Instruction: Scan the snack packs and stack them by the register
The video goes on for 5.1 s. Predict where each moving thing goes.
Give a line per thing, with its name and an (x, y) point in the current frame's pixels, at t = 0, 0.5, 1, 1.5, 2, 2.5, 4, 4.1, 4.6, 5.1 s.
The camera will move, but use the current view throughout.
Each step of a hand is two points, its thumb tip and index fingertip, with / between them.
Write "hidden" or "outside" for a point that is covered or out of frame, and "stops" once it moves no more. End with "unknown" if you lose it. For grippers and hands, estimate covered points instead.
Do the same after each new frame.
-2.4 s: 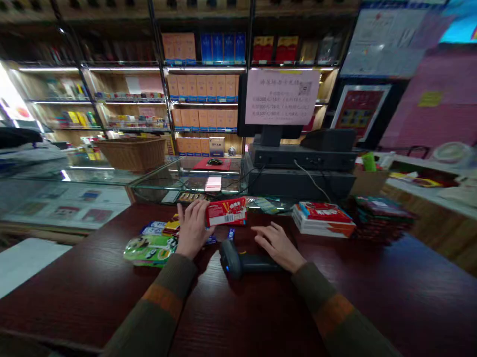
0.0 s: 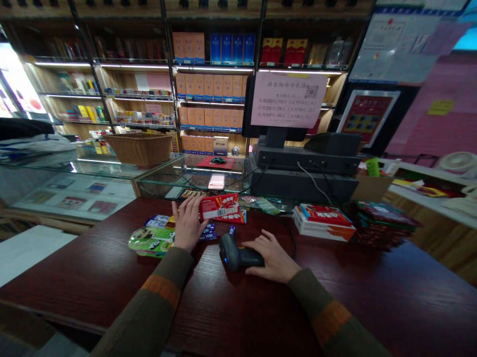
red snack box: (219, 206) (228, 211) (235, 216) (235, 216) (237, 213) (240, 209) (322, 213) stops
left hand: (206, 217)/(202, 197) (212, 220)/(212, 200) (217, 222)/(220, 203) (216, 223)/(219, 202) (216, 220)/(218, 204) (220, 216)/(223, 210) (298, 226)/(302, 214) (299, 228)/(303, 215) (303, 231)/(307, 216) (305, 233)/(310, 215)
right hand: (246, 275)/(241, 247) (254, 224)/(253, 210) (253, 221)/(252, 209) (253, 222)/(253, 208) (255, 220)/(256, 209) (261, 219)/(261, 214) (350, 228)/(347, 220) (352, 229)/(349, 221) (352, 231)/(352, 221) (350, 230)/(352, 220)

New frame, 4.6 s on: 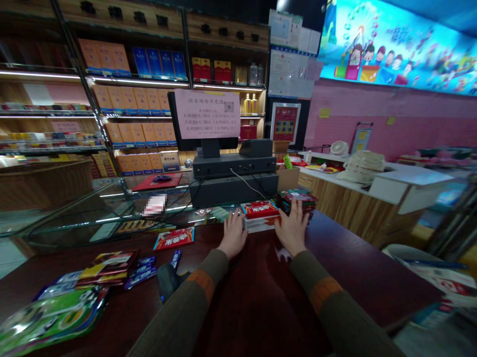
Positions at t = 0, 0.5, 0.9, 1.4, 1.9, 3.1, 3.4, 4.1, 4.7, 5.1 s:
red snack box: (174, 238) (174, 238) (174, 238) (174, 238) (174, 238) (174, 238) (174, 238) (176, 240) (183, 235) (184, 237)
left hand: (244, 232)/(246, 216) (246, 234)/(248, 215) (247, 234)/(248, 216) (247, 235)/(246, 215) (234, 231)/(236, 215) (162, 239)/(168, 230) (154, 243)/(159, 240) (154, 243)/(158, 237) (159, 239)/(165, 236) (161, 245)/(165, 231)
right hand: (279, 219)/(278, 211) (278, 219)/(279, 209) (278, 219)/(279, 208) (279, 219)/(280, 208) (267, 220)/(266, 207) (204, 240)/(202, 230) (195, 246)/(192, 238) (192, 249)/(189, 234) (206, 233)/(203, 228) (207, 230)/(205, 229)

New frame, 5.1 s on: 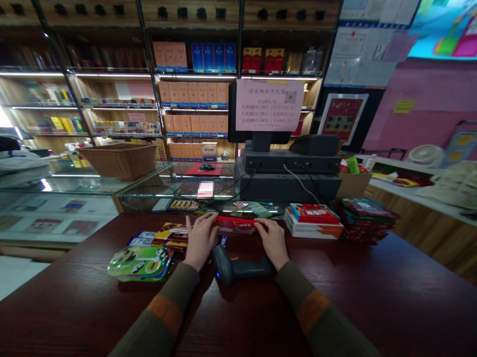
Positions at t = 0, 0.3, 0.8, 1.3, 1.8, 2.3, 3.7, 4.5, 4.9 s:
red snack box: (236, 224) (239, 226) (238, 228) (228, 222) (220, 217) (217, 217) stops
black barcode scanner: (235, 268) (235, 268) (235, 268) (235, 268) (235, 268) (234, 268) (240, 259) (234, 267) (234, 259)
left hand: (215, 227)/(218, 215) (217, 235)/(221, 212) (218, 236)/(220, 213) (210, 233)/(211, 210) (202, 230)/(201, 208) (201, 230)/(198, 209) stops
right hand: (257, 222)/(254, 221) (261, 218)/(256, 218) (260, 218)/(256, 217) (256, 226)/(253, 215) (247, 286)/(240, 245) (249, 280)/(236, 257) (253, 271)/(240, 244) (248, 279)/(236, 255) (244, 271)/(236, 248)

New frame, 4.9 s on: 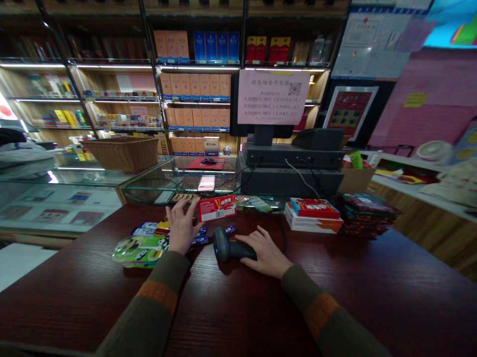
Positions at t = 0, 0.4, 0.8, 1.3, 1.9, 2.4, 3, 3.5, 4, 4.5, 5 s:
red snack box: (217, 207) (219, 208) (225, 210) (226, 212) (227, 209) (227, 208) (239, 204) (257, 202) (287, 202) (309, 205) (312, 207)
left hand: (202, 220)/(197, 199) (203, 220)/(199, 200) (206, 221)/(205, 200) (205, 218)/(208, 199) (208, 218)/(205, 197) (206, 210)/(206, 211) (219, 213)/(216, 207) (235, 211)/(235, 202) (264, 209)/(267, 202) (283, 214)/(287, 202) (293, 220)/(293, 199)
right hand: (243, 261)/(235, 240) (238, 251)/(239, 225) (247, 220)/(250, 205) (244, 218)/(245, 205) (244, 218)/(246, 204) (246, 217)/(247, 209) (259, 214)/(260, 207) (280, 211)/(287, 196) (313, 211)/(321, 198) (332, 215)/(337, 202) (332, 220)/(337, 200)

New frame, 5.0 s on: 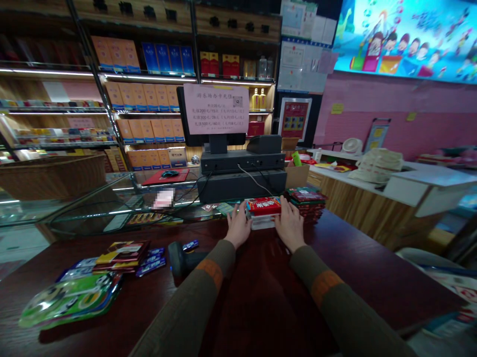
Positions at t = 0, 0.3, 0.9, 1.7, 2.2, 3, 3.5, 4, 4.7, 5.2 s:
left hand: (249, 222)/(247, 201) (250, 223)/(245, 201) (251, 226)/(251, 200) (252, 227)/(252, 201) (247, 227)/(246, 202) (197, 225)/(197, 204) (155, 231)/(156, 212) (123, 242)/(125, 226) (102, 247)/(100, 241) (104, 243)/(103, 239)
right hand: (280, 215)/(281, 196) (281, 216)/(280, 197) (282, 216)/(281, 196) (282, 217)/(280, 197) (278, 216)/(275, 197) (236, 221)/(230, 203) (200, 227)/(195, 211) (155, 242)/(158, 226) (131, 261)/(138, 241) (135, 257)/(141, 231)

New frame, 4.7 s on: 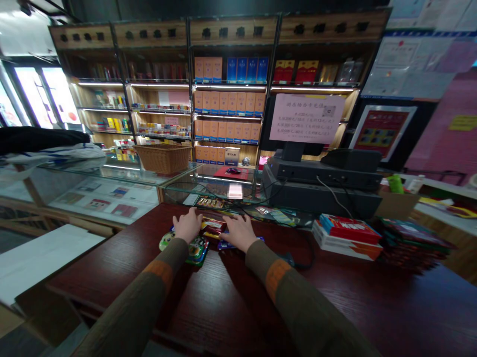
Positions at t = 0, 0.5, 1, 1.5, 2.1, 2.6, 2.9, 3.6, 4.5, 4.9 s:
black barcode scanner: (262, 252) (262, 252) (262, 252) (262, 252) (262, 252) (262, 252) (262, 252) (262, 252) (269, 243) (268, 244)
brown and yellow snack pack: (212, 225) (214, 221) (241, 216) (259, 212) (258, 214) (257, 217) (258, 219) (251, 213) (246, 212) (246, 212)
left hand: (200, 215)/(196, 211) (201, 213)/(198, 210) (225, 208)/(222, 204) unknown
right hand: (219, 233)/(222, 220) (222, 232)/(226, 213) (252, 221)/(258, 205) (275, 213)/(274, 216) (273, 211)/(270, 218) (272, 213)/(269, 220) (274, 214)/(272, 222) (271, 267)/(266, 242) (276, 258)/(270, 238) (276, 258)/(271, 240)

